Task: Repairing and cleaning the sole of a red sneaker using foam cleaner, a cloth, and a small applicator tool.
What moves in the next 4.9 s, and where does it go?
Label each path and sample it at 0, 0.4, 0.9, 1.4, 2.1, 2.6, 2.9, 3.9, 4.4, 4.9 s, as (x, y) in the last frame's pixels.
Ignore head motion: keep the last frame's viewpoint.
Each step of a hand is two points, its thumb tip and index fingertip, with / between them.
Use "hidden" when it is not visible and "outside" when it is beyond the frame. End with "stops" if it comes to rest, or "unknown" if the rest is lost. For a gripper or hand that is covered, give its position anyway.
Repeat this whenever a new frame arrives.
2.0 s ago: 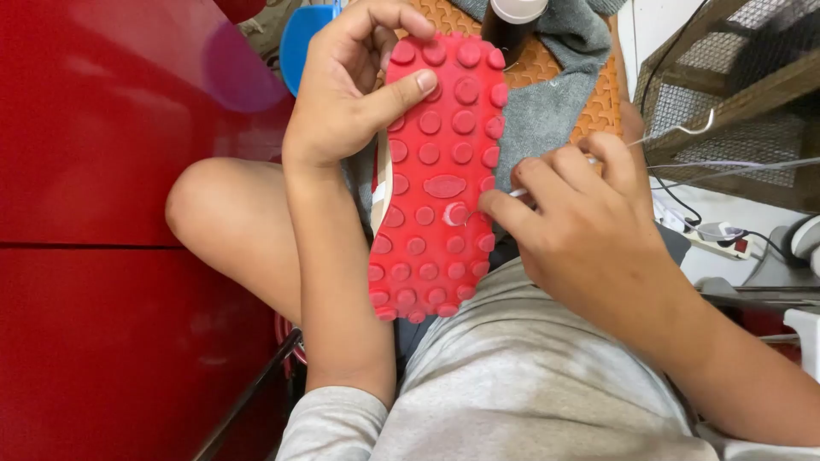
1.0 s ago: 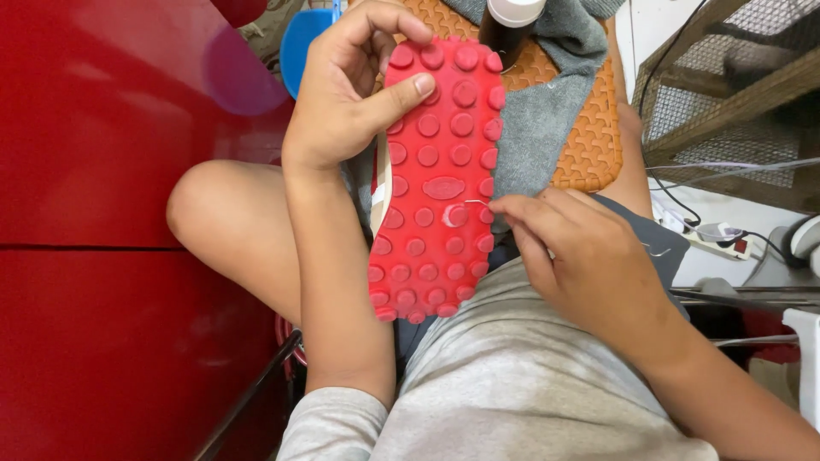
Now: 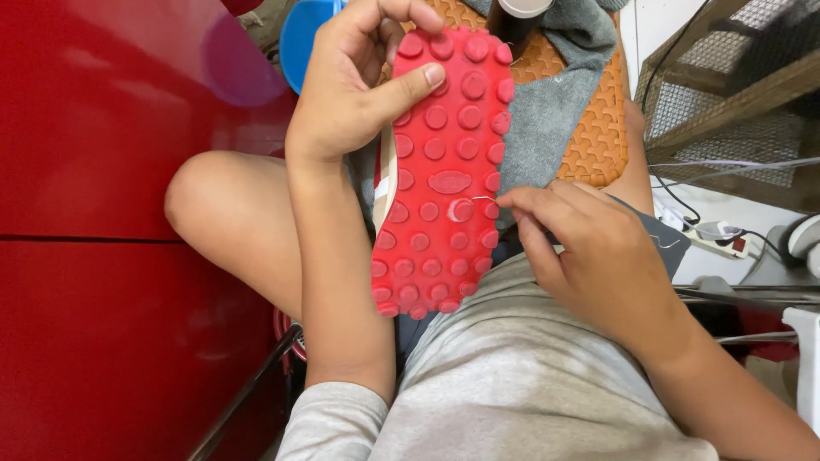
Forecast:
thin metal pick tool: (573, 218) (560, 214) (567, 207) (568, 211) (571, 225) (559, 227) (561, 221) (561, 210) (558, 185) (573, 211)
right hand: (522, 215)/(508, 206) (510, 213)/(491, 199) (517, 205)/(501, 195) (520, 212)/(504, 200) (521, 223)/(504, 212) (517, 227)/(501, 226) (516, 228)/(493, 223) (507, 206)/(490, 200) (492, 204)/(472, 196) (493, 235)/(480, 223)

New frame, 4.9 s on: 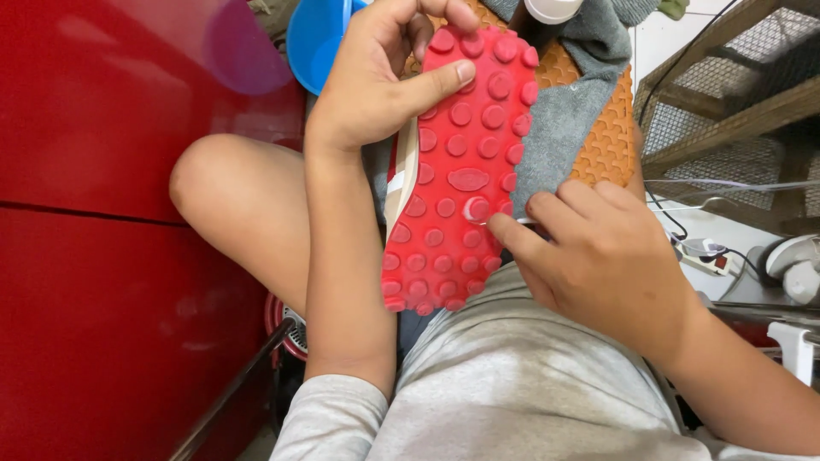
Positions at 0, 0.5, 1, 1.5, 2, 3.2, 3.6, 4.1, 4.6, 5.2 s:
thin metal pick tool: (592, 214) (604, 214) (582, 198) (585, 204) (572, 205) (580, 218) (577, 215) (566, 203) (589, 231) (604, 204)
right hand: (510, 234)/(498, 221) (529, 231)/(513, 219) (531, 201)/(516, 194) (538, 209)/(518, 201) (541, 209)/(522, 191) (543, 218)/(519, 208) (540, 215)/(519, 203) (522, 214)/(499, 199) (519, 236)/(500, 222) (547, 216)/(528, 202)

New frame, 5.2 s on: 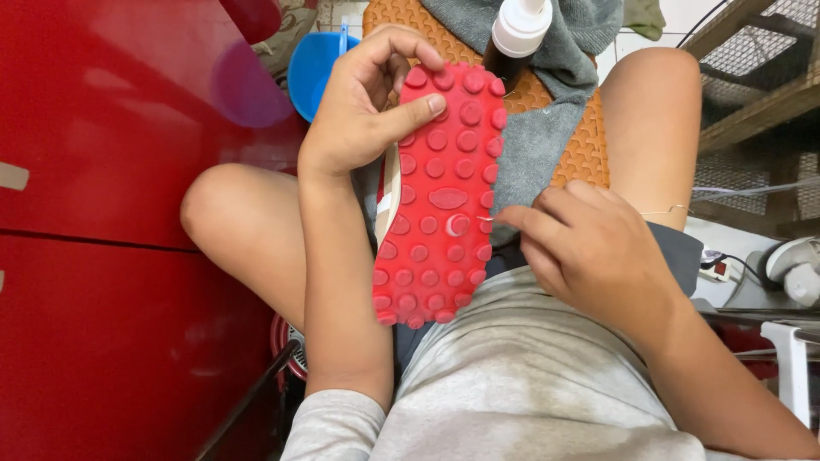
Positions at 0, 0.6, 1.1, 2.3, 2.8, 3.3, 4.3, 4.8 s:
thin metal pick tool: (579, 215) (576, 144) (557, 141) stops
gray microfiber cloth: (565, 31) (565, 31) (576, 6) (479, 263) (494, 236) (492, 239) (471, 251) (475, 240)
right hand: (523, 228)/(505, 216) (558, 143)/(535, 132) (564, 54)/(571, 47) (484, 242)/(485, 217) (487, 229)/(474, 210) (475, 249)/(457, 241) (474, 222)/(491, 226) (492, 223)/(496, 217)

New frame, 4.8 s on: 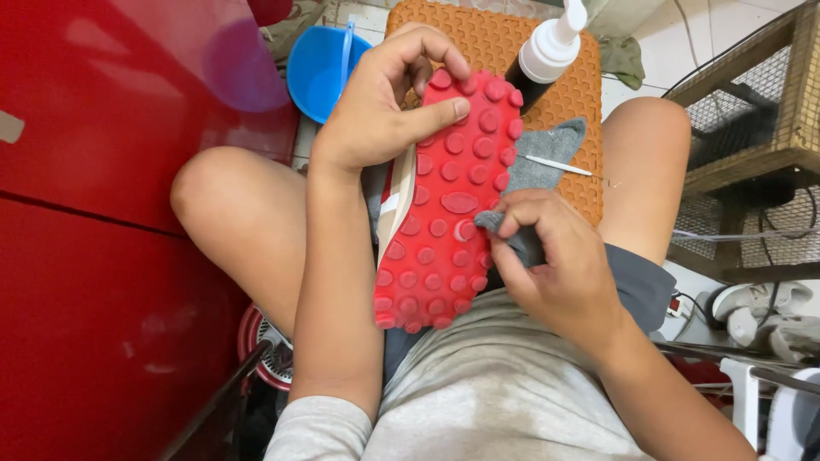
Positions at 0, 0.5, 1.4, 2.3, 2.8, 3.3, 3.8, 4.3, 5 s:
red-soled sneaker: (451, 199) (451, 200) (450, 204) (451, 204) (445, 204) (436, 205) (435, 206) (440, 206) (442, 207)
gray microfiber cloth: (525, 248) (523, 253) (534, 302) (537, 293) (507, 244) (496, 241) (503, 255) (524, 250) (529, 266)
right hand: (502, 237)/(510, 231) (494, 243)/(479, 231) (544, 270)/(545, 254) (558, 235)/(509, 252) (479, 232)/(473, 209) (463, 241)/(458, 221) (474, 246)/(468, 232) (469, 243)/(447, 245) (460, 273)/(457, 273)

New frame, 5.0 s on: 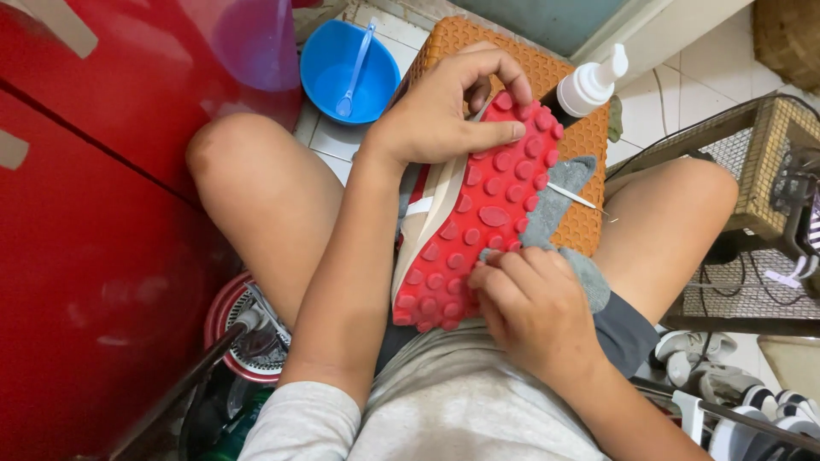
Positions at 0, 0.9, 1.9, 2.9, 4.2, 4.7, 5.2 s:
gray microfiber cloth: (551, 279) (543, 280) (538, 276) (539, 284) (532, 285) stops
left hand: (520, 128)/(521, 107) (524, 130)/(526, 109) (526, 133)/(528, 111) (526, 132)/(525, 113) (514, 126)/(507, 108) stops
right hand: (482, 277)/(479, 277) (484, 266)/(492, 281) (519, 263)/(516, 272) (510, 264)/(526, 281) (503, 269)/(509, 267) stops

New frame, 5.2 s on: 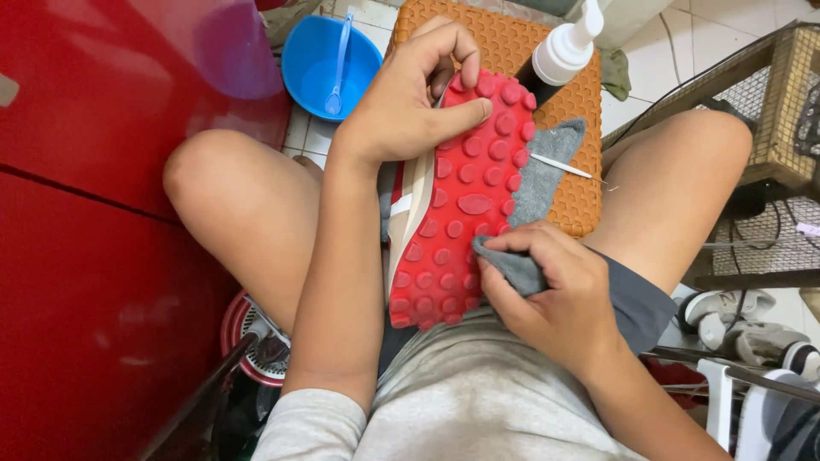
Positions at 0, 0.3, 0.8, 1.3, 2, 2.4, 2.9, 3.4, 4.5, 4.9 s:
gray microfiber cloth: (519, 271) (501, 272) (513, 283) (513, 256) (514, 281) (520, 296) (619, 260) (510, 98) (497, 95) (504, 89)
left hand: (484, 104)/(467, 83) (484, 104)/(467, 85) (484, 103)/(468, 83) (486, 104)/(468, 85) (485, 105)/(466, 88) (485, 107)/(465, 87) (483, 106)/(470, 86) (483, 98)/(494, 59) (480, 54)/(493, 36) (492, 65)/(491, 34)
right hand: (487, 259)/(490, 247) (473, 258)/(473, 231) (490, 274)/(482, 246) (492, 246)/(495, 209) (493, 273)/(490, 255) (498, 288)/(481, 268) (625, 218)/(639, 201) (499, 84)/(500, 24) (558, 152)/(556, 148) (605, 146)/(603, 104)

